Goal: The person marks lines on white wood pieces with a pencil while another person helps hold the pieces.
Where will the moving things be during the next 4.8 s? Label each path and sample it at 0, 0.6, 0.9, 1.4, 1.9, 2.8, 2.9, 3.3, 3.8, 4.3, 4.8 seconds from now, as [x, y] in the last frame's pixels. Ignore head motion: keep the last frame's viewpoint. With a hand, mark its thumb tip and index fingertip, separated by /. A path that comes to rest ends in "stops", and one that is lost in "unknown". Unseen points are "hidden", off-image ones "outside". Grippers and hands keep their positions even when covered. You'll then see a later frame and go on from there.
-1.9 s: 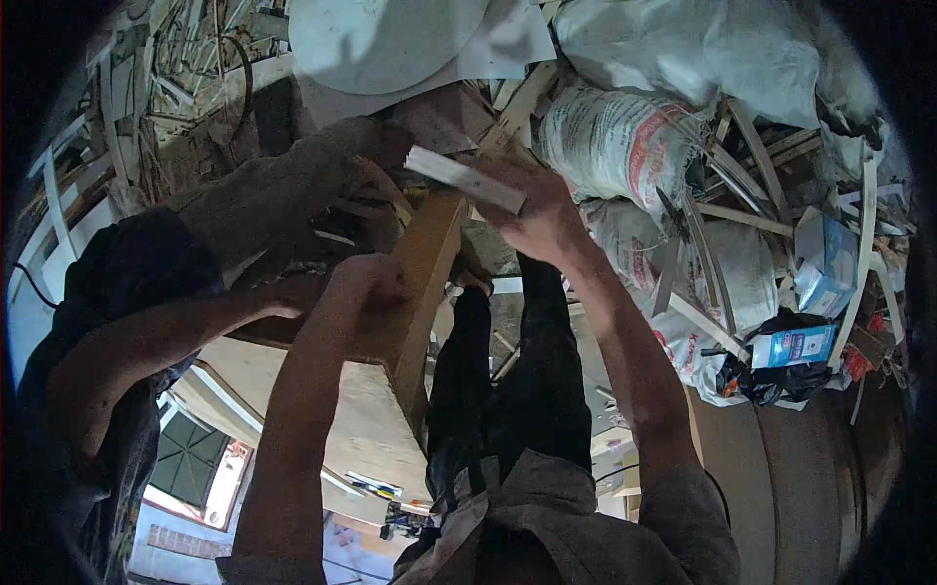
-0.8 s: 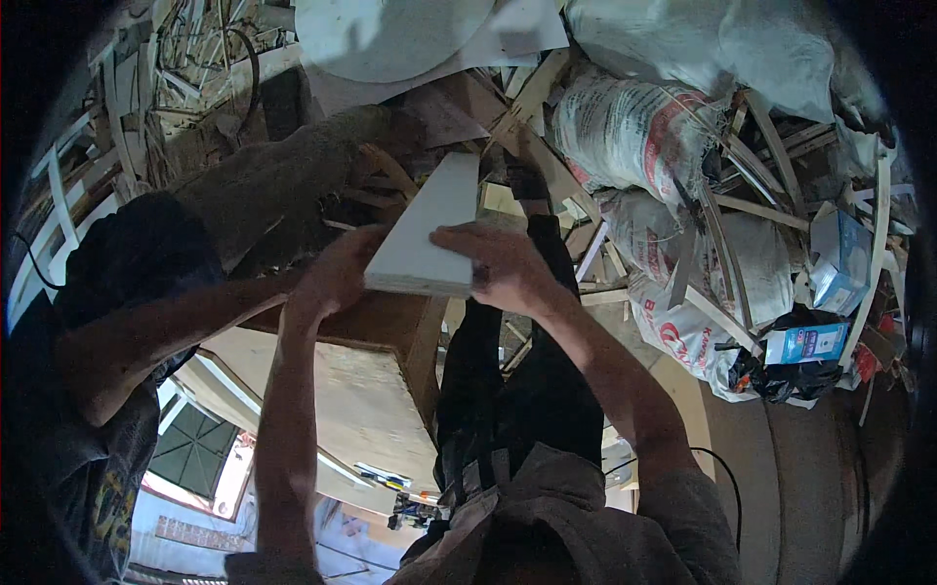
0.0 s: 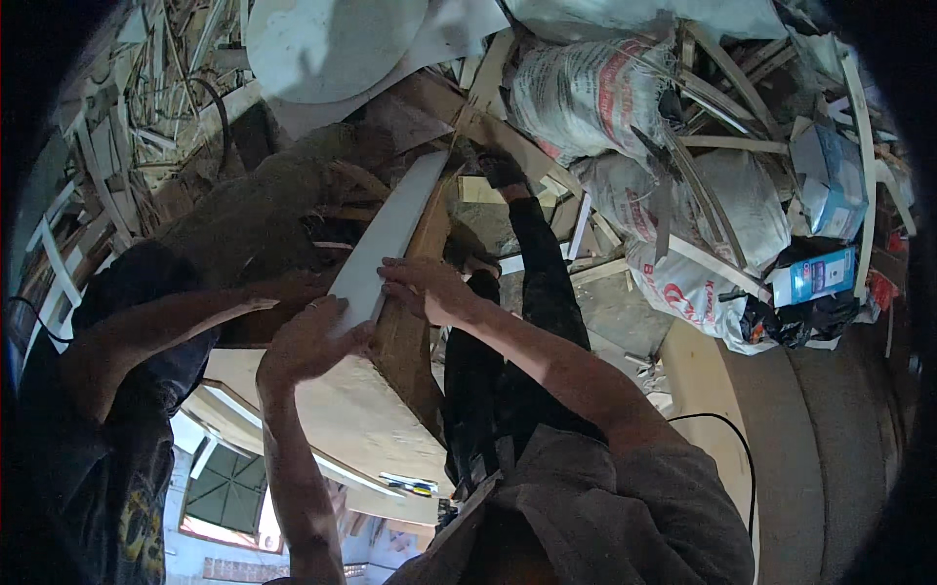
long white board: [387, 238] [392, 232] [407, 228] [421, 226] [409, 243] [412, 232] [415, 231] [420, 227] [408, 219] [405, 299] hidden
left hand: [368, 330]/[337, 305] [380, 332]/[357, 281] [403, 323]/[389, 274] [397, 354]/[387, 302] [396, 319]/[360, 282] [393, 324]/[362, 280] [397, 323]/[369, 283] [390, 315]/[372, 278] [401, 292]/[390, 273] [391, 295]/[356, 273] [500, 449]/[483, 442]
right hand: [395, 290]/[385, 273] [442, 271]/[437, 260] [476, 254]/[470, 247] [474, 266]/[470, 258] [461, 271]/[459, 269] [414, 292]/[405, 283] [412, 292]/[402, 283] [410, 296]/[399, 294] [415, 280]/[410, 262] [480, 219]/[470, 198] [542, 315]/[535, 311]

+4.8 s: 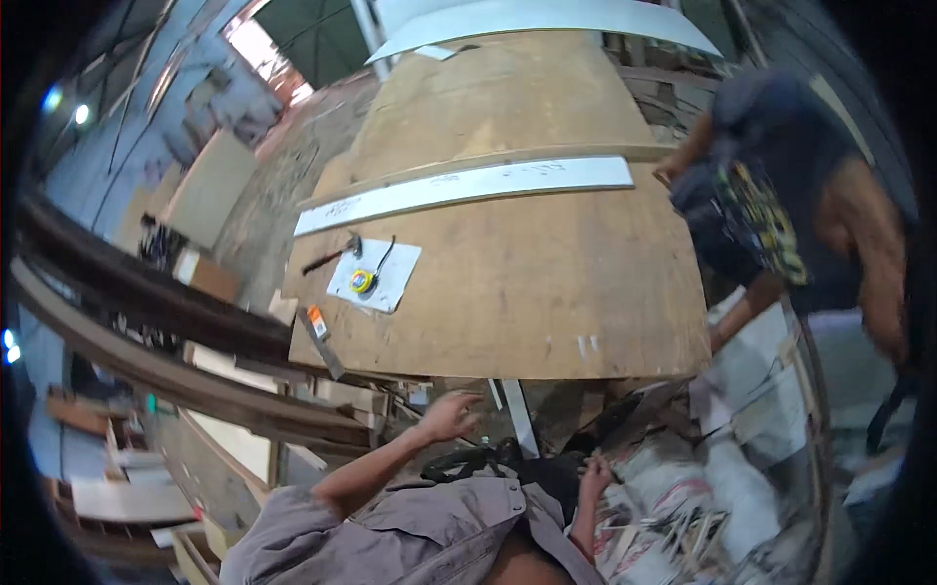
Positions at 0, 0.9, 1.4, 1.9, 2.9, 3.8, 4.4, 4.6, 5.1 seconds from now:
blue pen: hidden hidden [319, 190] [353, 182] [436, 229] [644, 418] [678, 422] [689, 410] [677, 413]
left hand: [476, 419]/[477, 400] [372, 330]/[370, 326] [355, 275]/[352, 273] [359, 194]/[354, 194] [429, 236]/[433, 231] [630, 399]/[623, 406] [667, 366]/[691, 354] [665, 361]/[684, 349] [668, 371]/[680, 349]
right hand: [592, 458]/[590, 452] [590, 363]/[595, 359] [481, 374]/[488, 378] [547, 334]/[559, 345] [496, 417]/[519, 412] [635, 412]/[625, 399] [674, 410]/[664, 404] [684, 395]/[667, 394] [675, 394]/[668, 390]

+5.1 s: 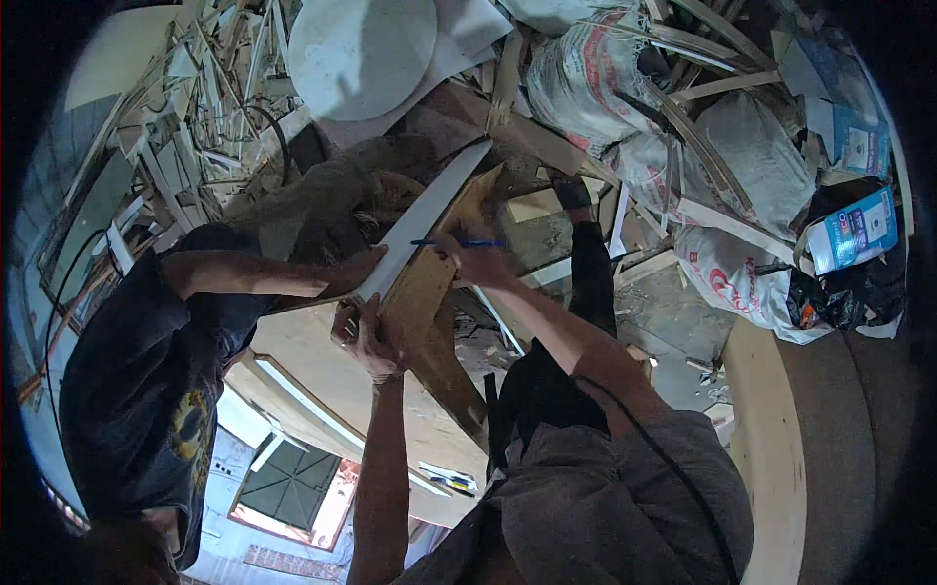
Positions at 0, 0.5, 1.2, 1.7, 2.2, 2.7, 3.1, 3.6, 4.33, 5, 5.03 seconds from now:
long white board: [416, 224] [418, 226] [434, 222] [426, 211] [393, 186] [368, 465] [460, 549] [595, 541] [717, 492] [722, 511] [716, 514]
blue pen: [457, 243] [455, 266] [478, 269] [430, 219] [448, 198] [411, 543] outside [501, 512] [647, 505] [620, 504] [615, 506]
left hand: [399, 321]/[368, 297] [401, 324]/[370, 299] [393, 319]/[362, 293] [421, 367]/[405, 354] [465, 422]/[458, 414] [496, 446]/[470, 439] [486, 522]/[479, 506] [599, 544]/[593, 528] [719, 499]/[729, 482] [716, 514]/[724, 508] [711, 518]/[718, 511]
right hand: [435, 237]/[437, 236] [430, 257]/[421, 260] [453, 264]/[450, 251] [416, 244]/[395, 230] [444, 185]/[449, 185] [404, 464]/[404, 445] [466, 566]/[453, 561] [502, 483]/[500, 483] [650, 486]/[646, 477] [619, 489]/[618, 485] [614, 492]/[614, 487]

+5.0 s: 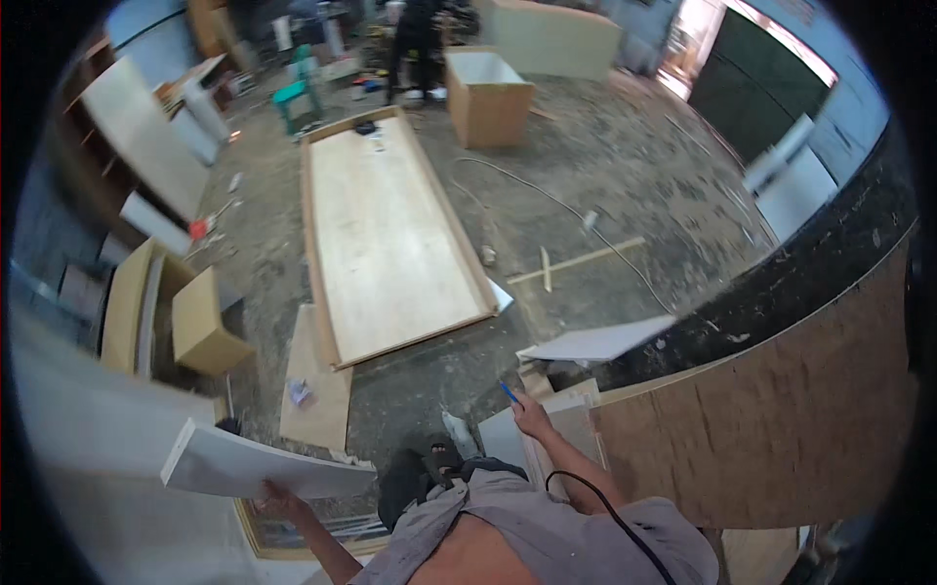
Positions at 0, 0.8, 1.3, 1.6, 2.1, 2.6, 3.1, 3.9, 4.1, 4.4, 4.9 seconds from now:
long white board: [266, 468] [510, 159] [633, 157] [701, 170] [766, 214] [801, 261] [812, 306] [818, 352] [828, 357] [828, 347] [822, 331]
blue pen: [514, 398] [574, 325] [664, 251] [722, 225] [765, 241] [795, 279] [811, 312] [814, 328] [825, 342] [826, 347] [822, 335]
short white wood strip: [838, 316] [838, 316] [838, 316] [838, 316] [838, 316] [838, 316] [838, 316] [825, 331] [814, 364] [818, 383] [818, 383]
left hand: [278, 478]/[269, 475] [505, 149]/[499, 158] [636, 140]/[632, 152] [700, 155]/[697, 169] [768, 201]/[767, 219] [800, 255]/[794, 263] [818, 283]/[818, 285] [817, 324]/[823, 328] [817, 345]/[819, 350] [823, 314]/[824, 315] [819, 296]/[813, 298]
right hand: [519, 408]/[518, 404] [572, 321]/[571, 324] [662, 247]/[662, 253] [717, 220]/[720, 224] [762, 235]/[764, 242] [795, 273]/[792, 279] [811, 309]/[809, 313] [816, 327]/[810, 325] [827, 341]/[820, 340] [827, 343]/[821, 345] [823, 333]/[819, 337]

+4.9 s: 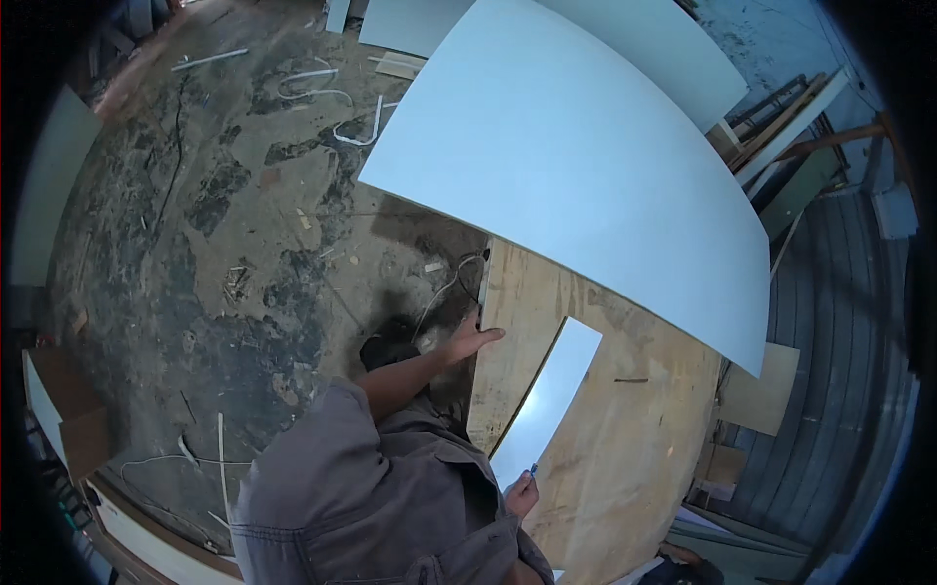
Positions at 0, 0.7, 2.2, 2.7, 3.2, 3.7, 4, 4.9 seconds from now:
long white board: [542, 412] [516, 420] [566, 443] [562, 449] [572, 446] [572, 449] [569, 449] [582, 450]
blue pen: [530, 475] [504, 467] [553, 485] [564, 496] [564, 495] [568, 495] [566, 494] [571, 488]
left hand: [502, 333]/[494, 314] [485, 300]/[472, 303] [593, 328]/[599, 319] [592, 318]/[595, 308] [593, 328]/[597, 318] [594, 325]/[597, 315] [595, 323]/[598, 313] [600, 337]/[610, 330]
right hand: [528, 478]/[518, 488] [478, 459]/[521, 466] [535, 479]/[570, 471] [563, 480]/[565, 476] [552, 482]/[573, 477] [560, 481]/[576, 476] [556, 482]/[577, 474] [552, 479]/[586, 472]

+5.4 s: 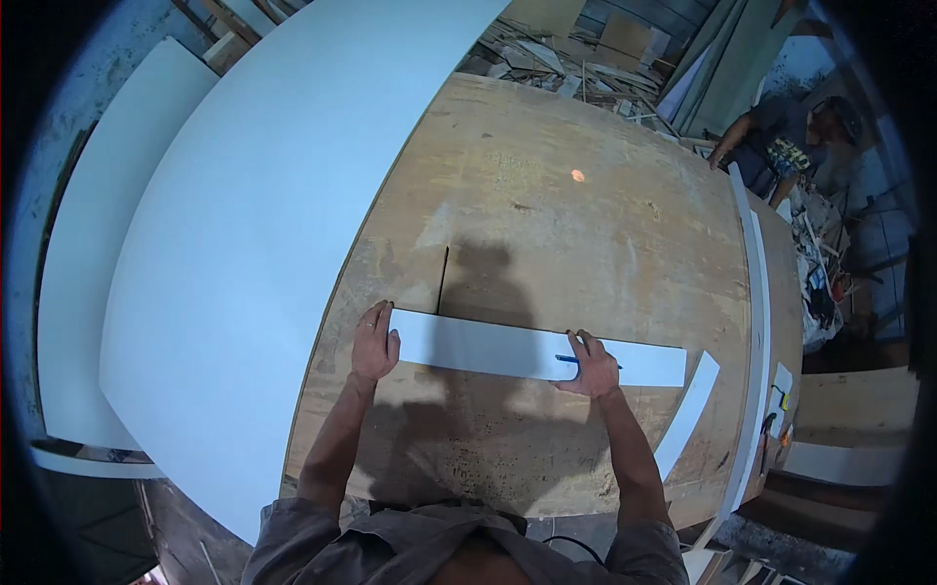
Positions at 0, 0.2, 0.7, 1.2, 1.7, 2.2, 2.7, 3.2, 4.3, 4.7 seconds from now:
long white board: [534, 354] [530, 355] [538, 352] [543, 339] [549, 333] [549, 331] [551, 324] [581, 297] [650, 525] outside
blue pen: [587, 361] [586, 363] [587, 361] [586, 348] [589, 341] [589, 339] [590, 333] [598, 302] [648, 541] outside
small square white offcut: hidden hidden hidden hidden hidden hidden hidden [407, 288] [490, 437] [588, 441]
left hand: [394, 332]/[388, 304] [391, 334]/[387, 306] [388, 326]/[388, 298] [388, 312]/[389, 285] [388, 304]/[391, 277] [389, 301]/[391, 274] [388, 295]/[393, 269] [385, 282]/[384, 256] [473, 462]/[470, 433] [567, 470]/[576, 443]
right hand: [556, 381]/[573, 332] [554, 382]/[571, 334] [554, 380]/[573, 332] [557, 370]/[572, 322] [558, 363]/[573, 316] [558, 359]/[573, 313] [558, 355]/[572, 305] [564, 319]/[586, 272] [618, 550]/[662, 525] outside

